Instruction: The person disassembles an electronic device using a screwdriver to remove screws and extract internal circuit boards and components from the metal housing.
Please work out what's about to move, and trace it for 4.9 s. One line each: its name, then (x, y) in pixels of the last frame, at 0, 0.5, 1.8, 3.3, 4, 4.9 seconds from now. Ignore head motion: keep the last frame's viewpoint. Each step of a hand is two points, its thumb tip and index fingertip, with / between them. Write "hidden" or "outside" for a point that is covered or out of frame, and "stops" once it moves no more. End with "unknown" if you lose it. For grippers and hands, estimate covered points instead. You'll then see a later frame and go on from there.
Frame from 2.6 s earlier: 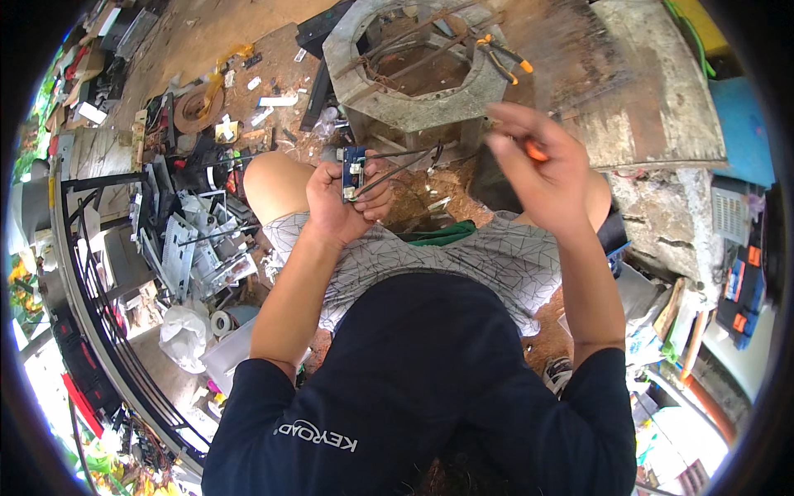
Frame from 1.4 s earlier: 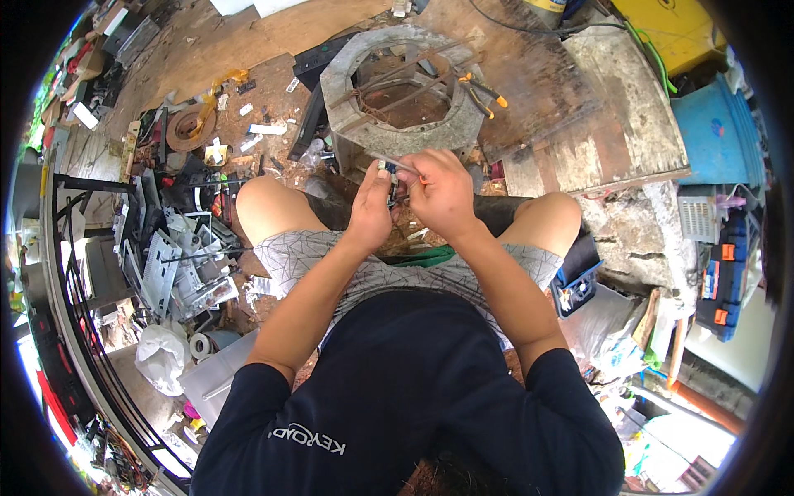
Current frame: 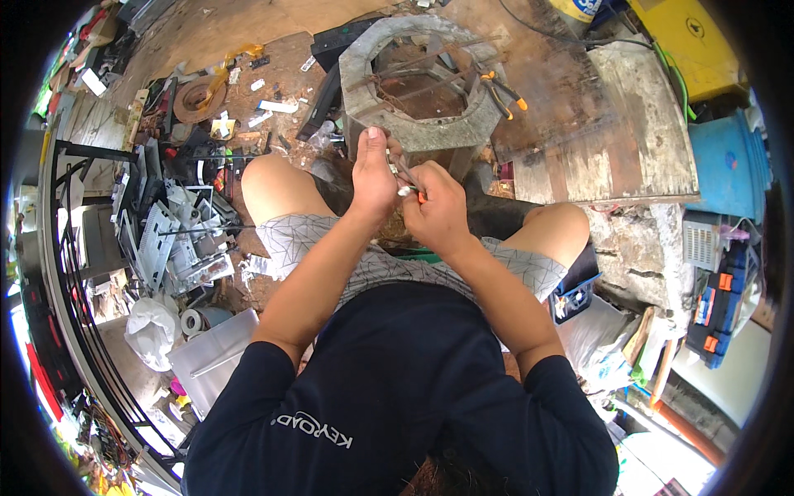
small blue circuit board: (393, 167) (319, 115) (358, 173) (459, 177) (468, 187) (493, 209)
orange-handled screwdriver: (413, 185) (521, 176) (514, 175) (493, 358) (509, 348) (553, 269)
black cable with white connectors: hidden (478, 170) (482, 161) hidden hidden (523, 250)
black cable with white connectors: (407, 191) (499, 183) (508, 174) hidden hidden (534, 273)
left hand: (370, 126)/(388, 135) (295, 91)/(330, 84) (345, 146)/(372, 148) (477, 155)/(483, 160) (487, 166)/(491, 170) (491, 160)/(525, 190)
right hand: (410, 188)/(408, 178) (475, 175)/(482, 168) (486, 159)/(487, 153) (489, 351)/(486, 355) (504, 341)/(499, 344) (519, 251)/(528, 247)

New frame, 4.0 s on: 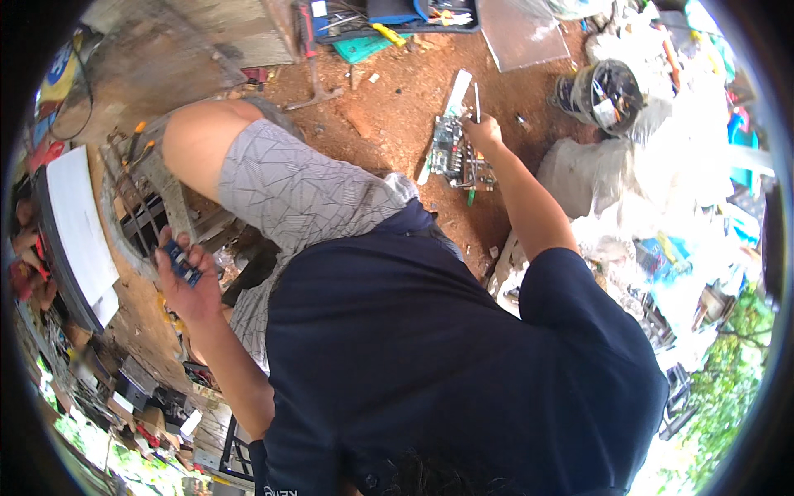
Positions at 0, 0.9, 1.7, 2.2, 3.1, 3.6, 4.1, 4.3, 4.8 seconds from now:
small blue circuit board: (181, 263) (175, 282) (189, 270) (190, 254) (197, 268) (204, 263) (215, 257) (215, 257) (174, 254)
orange-handled screwdriver: (478, 112) (191, 254) (149, 191) (176, 180) (173, 250) (178, 239) (184, 236) (184, 236) (171, 250)
black cable with white connectors: hidden (190, 273) (192, 240) (216, 232) (182, 266) (190, 258) (199, 254) (198, 253) (180, 267)
black cable with white connectors: hidden (204, 271) (169, 209) (191, 195) (188, 263) (193, 251) (200, 247) (199, 246) (187, 265)
left hand: (157, 255)/(168, 228) (142, 286)/(151, 249) (155, 270)/(172, 234) (178, 261)/(166, 230) (172, 260)/(188, 245) (179, 254)/(196, 239) (185, 247)/(208, 225) (186, 247)/(208, 229) (151, 270)/(150, 229)
right hand: (463, 118)/(468, 122) (194, 274)/(184, 271) (169, 227)/(158, 219) (187, 213)/(175, 203) (187, 260)/(173, 271) (198, 251)/(183, 265) (204, 238)/(188, 262) (203, 237)/(189, 262) (184, 273)/(173, 267)

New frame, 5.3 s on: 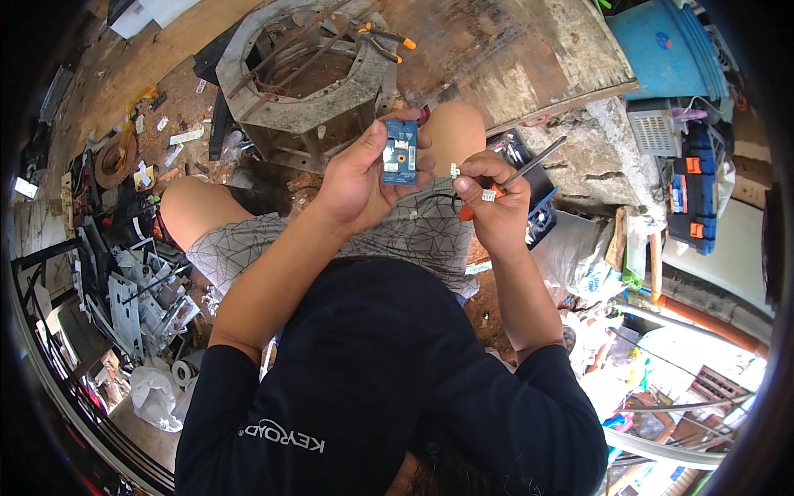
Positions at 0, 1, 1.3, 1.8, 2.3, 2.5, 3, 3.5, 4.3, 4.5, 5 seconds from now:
small blue circuit board: (399, 153) (410, 166) (409, 159) (388, 142) (378, 136) (383, 139) (394, 141) (399, 157) (410, 192) stops
orange-handled screwdriver: (509, 182) (511, 183) (511, 183) (504, 182) (499, 181) (498, 180) (490, 186) (508, 185) (467, 181) (465, 182) (465, 196)
black cable with white connectors: (457, 198) (461, 184) (453, 190) (439, 195) (437, 196) (437, 194) (445, 183) (465, 178) (446, 191) (445, 190) (443, 197)
black cable with white connectors: (489, 191) (486, 195) (487, 195) (480, 195) (477, 193) (475, 193) (461, 200) (481, 199) (463, 201) (460, 202) (460, 208)
left hand: (370, 119)/(413, 117) (387, 176)/(423, 142) (389, 170)/(420, 130) (353, 116)/(391, 111) (344, 118)/(382, 115) (350, 118)/(384, 109) (367, 123)/(393, 94) (382, 123)/(422, 129) (420, 170)/(441, 176) (418, 171)/(440, 179) (428, 175)/(446, 183)
right hand: (453, 183)/(462, 171) (449, 187)/(459, 176) (450, 187)/(460, 176) (444, 184)/(454, 173) (440, 182)/(450, 171) (437, 184)/(446, 172) (430, 187)/(439, 176) (452, 182)/(460, 172) (453, 195)/(443, 188) (451, 195)/(441, 185) (461, 202)/(442, 190)

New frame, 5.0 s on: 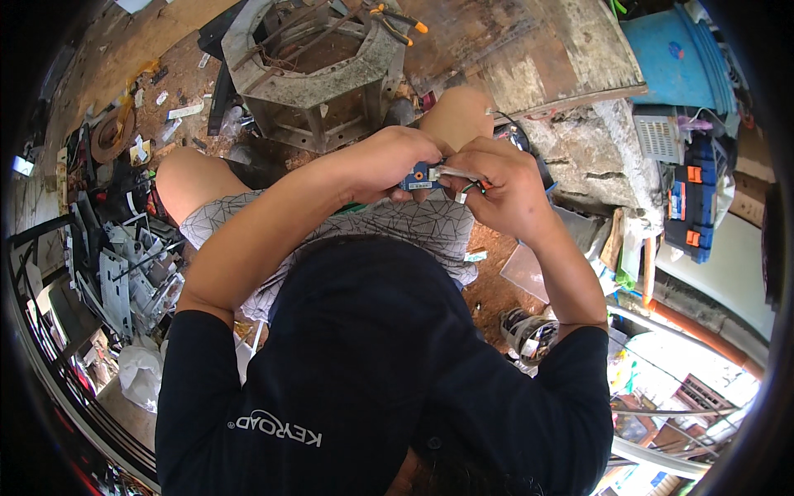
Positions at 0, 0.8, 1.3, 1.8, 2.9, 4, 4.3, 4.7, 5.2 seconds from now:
small blue circuit board: (418, 177) (376, 167) (425, 172) (422, 124) (401, 112) (395, 114) (357, 118) (346, 126) (368, 133)
orange-handled screwdriver: (474, 179) (539, 160) (623, 156) (617, 166) (453, 137) (473, 133) (499, 127) (464, 71) (402, 47)
black cable with white connectors: (452, 177) (467, 198) (524, 162) hidden (296, 98) (294, 91) (272, 108) (309, 118) (340, 114)
black cable with white connectors: (468, 190) (536, 159) (610, 145) (618, 137) (439, 138) (472, 134) (504, 113) (431, 121) (362, 83)
left hand: (437, 155)/(454, 165) (383, 141)/(409, 155) (420, 150)/(443, 144) (404, 116)/(414, 86) (402, 133)/(380, 81) (395, 125)/(381, 78) (363, 122)/(352, 89) (341, 119)/(341, 108) (366, 129)/(362, 126)
right hand: (469, 184)/(452, 170) (519, 151)/(510, 147) (633, 141)/(626, 130) (621, 147)/(609, 133) (437, 142)/(440, 137) (458, 126)/(444, 127) (501, 104)/(473, 127) (434, 60)/(427, 49) (357, 35)/(353, 36)

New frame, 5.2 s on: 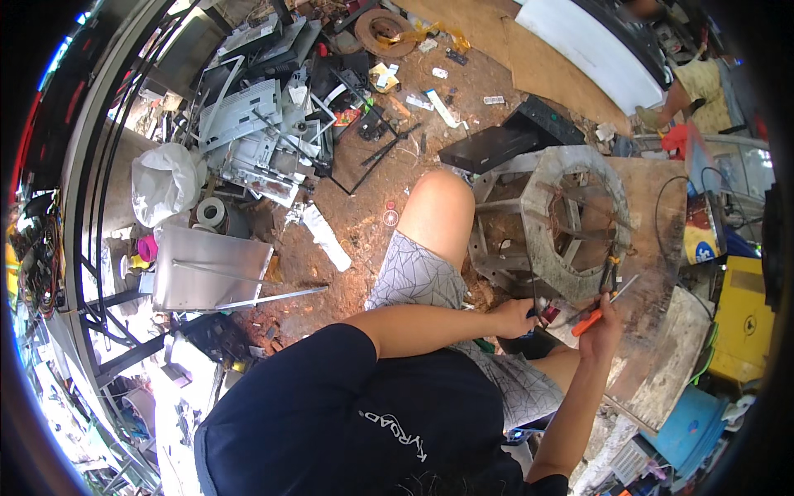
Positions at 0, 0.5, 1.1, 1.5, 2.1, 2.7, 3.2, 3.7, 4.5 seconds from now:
small blue circuit board: (532, 321) (524, 321) (530, 316) (537, 319) (525, 321) (513, 323) (485, 301) (552, 338) (542, 339)
orange-handled screwdriver: (602, 308) (584, 280) (581, 271) (582, 236) (418, 136) (598, 369) (509, 386) (540, 374) (540, 374)
black cable with white connectors: (535, 291) hidden hidden hidden hidden hidden hidden (608, 317) hidden
black cable with white connectors: (578, 315) (556, 255) (568, 229) (539, 208) hidden hidden hidden hidden hidden
left hand: (536, 320)/(533, 311) (533, 319)/(532, 311) (535, 319)/(533, 311) (542, 317)/(540, 307) (538, 324)/(538, 316) (522, 319)/(523, 313) (499, 298)/(495, 292) (565, 339)/(569, 321) (569, 329)/(558, 325)
right hand: (609, 296)/(605, 288) (595, 261)/(589, 260) (597, 245)/(590, 243) (583, 209)/(573, 204) (378, 104)/(375, 107) (603, 370)/(615, 356) (506, 389)/(510, 392) (447, 387)/(445, 398) (391, 393)/(391, 395)

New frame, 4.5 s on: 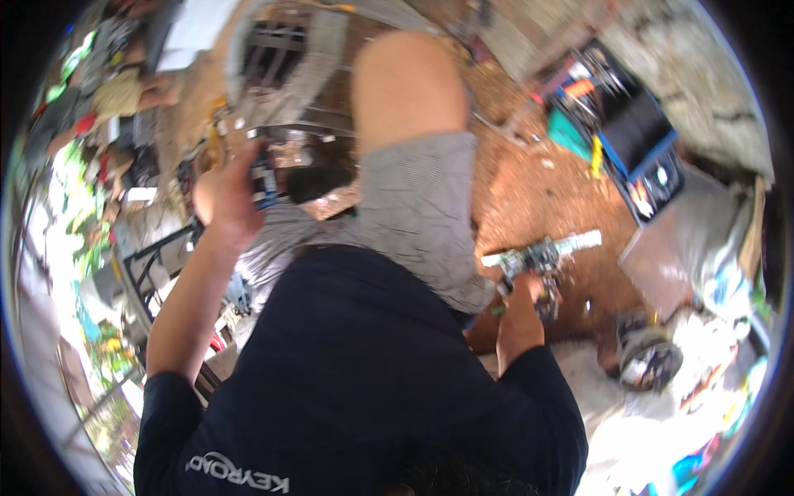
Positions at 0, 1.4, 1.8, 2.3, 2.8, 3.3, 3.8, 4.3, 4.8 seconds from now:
small blue circuit board: (262, 177) (223, 178) (244, 190) hidden hidden hidden hidden hidden hidden
black cable with white connectors: hidden (202, 138) (275, 90) (193, 123) (199, 109) (210, 137) (209, 160) (222, 216) (221, 237)
large circuit board with heatsink and metal jacks: (528, 262) (224, 193) (240, 195) (238, 168) (222, 168) (207, 175) (202, 168) (188, 170) (173, 186)
left hand: (246, 145)/(262, 145) (191, 189)/(215, 161) (201, 187)/(236, 153) (190, 178)/(228, 122) (177, 181)/(204, 130) (166, 191)/(193, 132) (164, 190)/(182, 133) (155, 197)/(166, 137) (146, 207)/(147, 161)
right hand: (517, 280)/(523, 281) (245, 143)/(283, 104) (238, 55)/(254, 56) (190, 122)/(188, 111) (191, 124)/(206, 104) (211, 149)/(202, 120) (212, 168)/(204, 147) (223, 213)/(210, 203) (222, 234)/(210, 228)

